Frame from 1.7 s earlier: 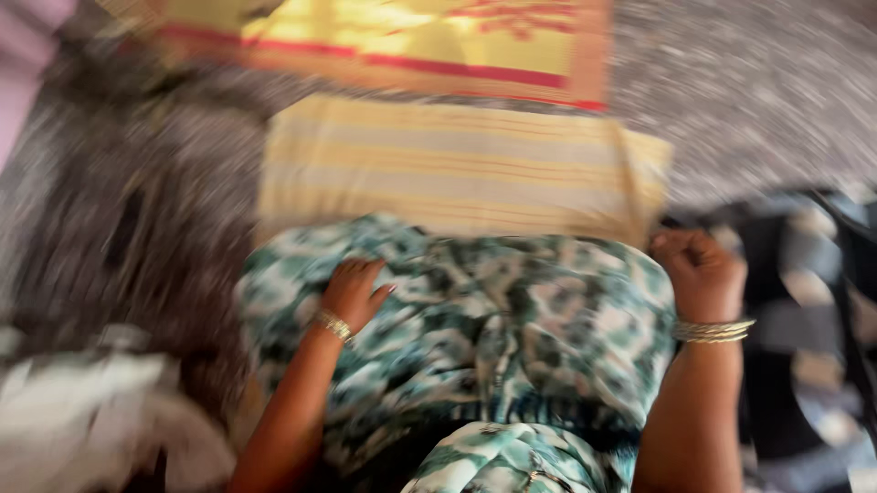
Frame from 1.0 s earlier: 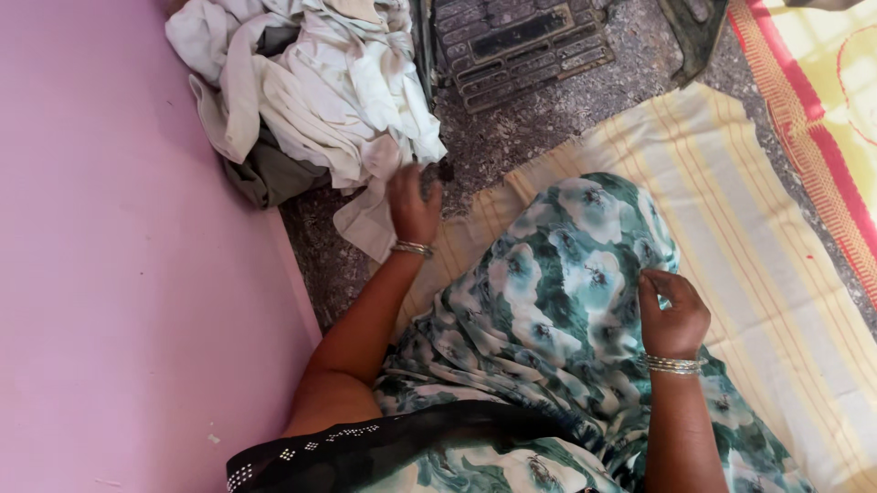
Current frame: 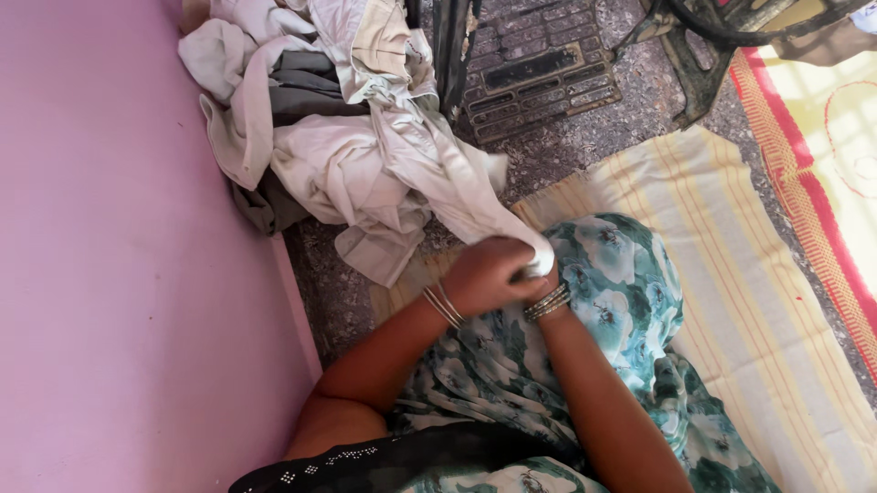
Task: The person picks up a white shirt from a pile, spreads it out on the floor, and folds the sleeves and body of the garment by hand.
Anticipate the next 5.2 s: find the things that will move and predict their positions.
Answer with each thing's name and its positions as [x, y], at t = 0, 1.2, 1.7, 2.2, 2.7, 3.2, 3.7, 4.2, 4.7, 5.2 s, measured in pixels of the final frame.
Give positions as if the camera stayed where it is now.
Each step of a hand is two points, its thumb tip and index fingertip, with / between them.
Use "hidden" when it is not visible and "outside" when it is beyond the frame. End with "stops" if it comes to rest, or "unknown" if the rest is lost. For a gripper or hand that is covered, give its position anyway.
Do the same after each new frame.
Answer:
white shirt: [436, 162] [553, 266] [694, 343] [817, 467] outside [842, 483] [847, 468] [759, 420] outside [857, 413]
left hand: [539, 280]/[537, 258] [483, 206]/[447, 164] [644, 319]/[642, 286] outside outside/[687, 483] [761, 444]/[802, 402] [765, 345]/[788, 343] [753, 374]/[756, 374] [824, 465]/outside [845, 442]/[866, 429]
right hand: [506, 250]/[506, 226] [831, 399]/[809, 362] [841, 415]/[848, 376] [803, 380]/[832, 359] [770, 468]/[796, 455] [833, 486]/[846, 477] outside [730, 461]/[746, 478] [832, 458]/[841, 449] [749, 389]/[777, 379]

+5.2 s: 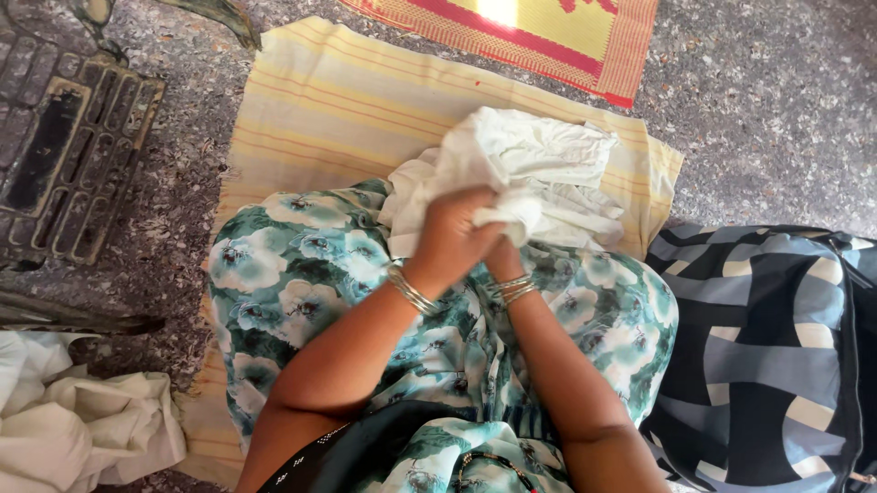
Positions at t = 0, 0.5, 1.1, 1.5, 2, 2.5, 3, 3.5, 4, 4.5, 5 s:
white shirt: [510, 175] [718, 242] [570, 177] [598, 203] [600, 197] [595, 178] [550, 174] [543, 192] [558, 199] [567, 181] [547, 176]
left hand: [507, 224]/[506, 202] [637, 387]/[635, 371] [494, 214]/[484, 211] [578, 311]/[577, 303] [579, 319]/[580, 312] [530, 229]/[533, 234] [474, 223]/[463, 183] [491, 240]/[475, 223] [454, 211]/[435, 194] [545, 278]/[551, 273] [471, 199]/[449, 159]
right hand: [468, 215]/[470, 191] [649, 170]/[658, 154] [570, 172]/[567, 163] [554, 178]/[568, 148] [581, 187]/[578, 182] [698, 91]/[715, 78] [485, 169]/[490, 136] [576, 153]/[568, 150] [518, 138]/[516, 134] [642, 63]/[674, 42] [484, 168]/[491, 131]

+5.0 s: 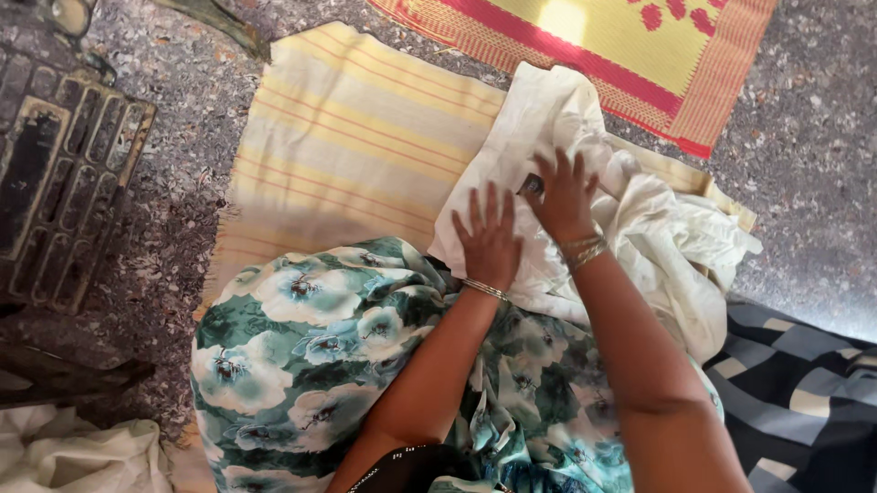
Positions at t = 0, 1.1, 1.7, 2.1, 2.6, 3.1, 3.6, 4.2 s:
white shirt: [603, 219] [602, 223] [614, 220] [606, 233] [615, 229] [633, 237] [626, 227] [644, 235]
left hand: [512, 236]/[491, 192] [506, 254]/[495, 221] [511, 251]/[484, 215] [507, 254]/[486, 217] [510, 257]/[479, 224] [482, 232]/[457, 204] [496, 243]/[482, 210] [513, 248]/[485, 212]
right hand: [528, 198]/[540, 156] [482, 136]/[502, 99] [495, 161]/[512, 122] [482, 210]/[489, 171] [504, 156]/[513, 120] [495, 233]/[502, 194] [496, 216]/[503, 178] [571, 111]/[598, 85]

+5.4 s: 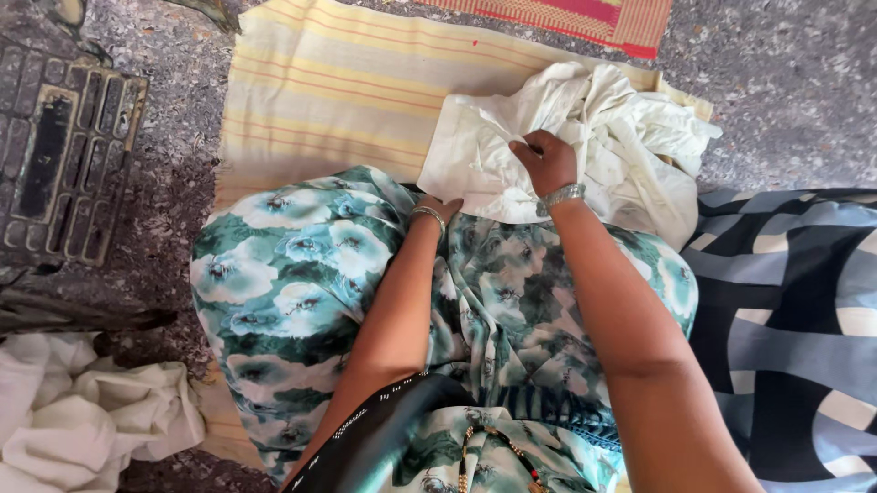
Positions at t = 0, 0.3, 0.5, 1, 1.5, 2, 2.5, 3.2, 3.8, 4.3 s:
white shirt: [575, 144] [577, 150] [579, 154] [573, 164] [567, 159] [568, 162] [573, 150] [569, 160] stops
left hand: [460, 197]/[437, 203] [441, 178]/[435, 179] [411, 151]/[405, 157] [462, 202]/[456, 196] [482, 178]/[478, 174] [496, 180]/[495, 184] [474, 171]/[471, 174] [486, 174]/[485, 175] stops
right hand: [514, 150]/[524, 150] [512, 162]/[520, 159] [500, 161]/[507, 158] [500, 172]/[504, 166] [499, 182]/[502, 174] [520, 179]/[501, 164] [528, 159]/[533, 156] [501, 178]/[501, 173] [512, 176]/[505, 176] [492, 189]/[498, 183]

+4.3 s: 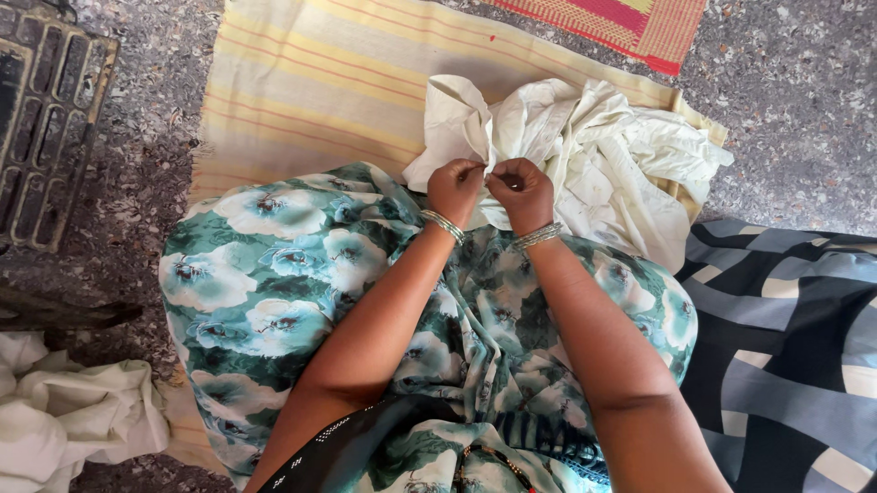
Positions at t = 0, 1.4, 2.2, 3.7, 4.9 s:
left hand: [483, 167]/[483, 168] [473, 170]/[472, 176] [479, 164]/[479, 173] [466, 159]/[452, 149] [455, 167]/[451, 172]
right hand: [490, 179]/[496, 173] [486, 180]/[493, 176] [493, 175]/[496, 167] [497, 152]/[502, 145] [494, 159]/[507, 158]

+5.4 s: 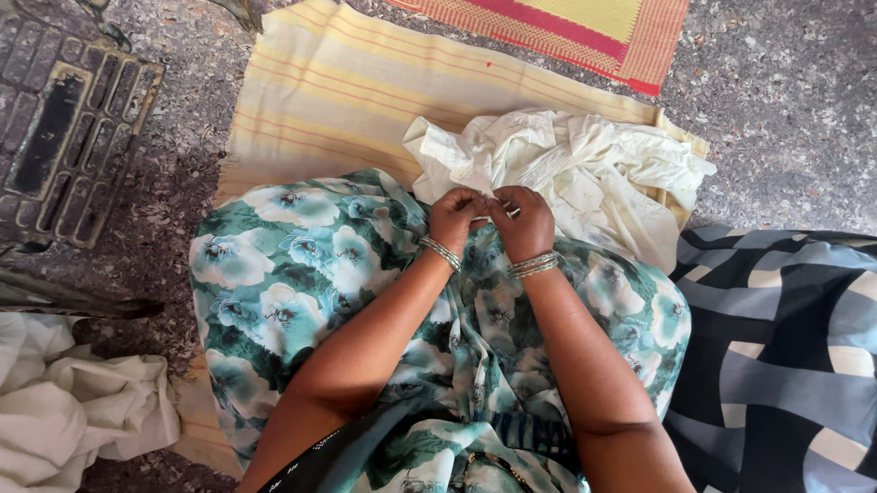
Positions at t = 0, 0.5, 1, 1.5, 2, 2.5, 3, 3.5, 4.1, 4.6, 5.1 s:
white shirt: [565, 167] [565, 173] [573, 169] [581, 173] [585, 168] [580, 168] [575, 164] stops
left hand: [481, 199]/[481, 200] [484, 197]/[484, 197] [487, 195]/[486, 205] [487, 193]/[486, 193] [476, 179]/[478, 179] [501, 199]/[492, 195] [500, 197]/[495, 196] [499, 197]/[498, 196] [498, 192]/[499, 194] [497, 195]/[497, 195] [488, 190]/[491, 193]
right hand: [493, 204]/[498, 196] [504, 206]/[500, 198] [497, 198]/[502, 193] [507, 195]/[506, 189] [515, 183]/[522, 176] [510, 201]/[507, 186] [525, 195]/[525, 184] [525, 190]/[532, 188] [510, 199]/[513, 193] [509, 204]/[510, 195] [497, 199]/[504, 196]

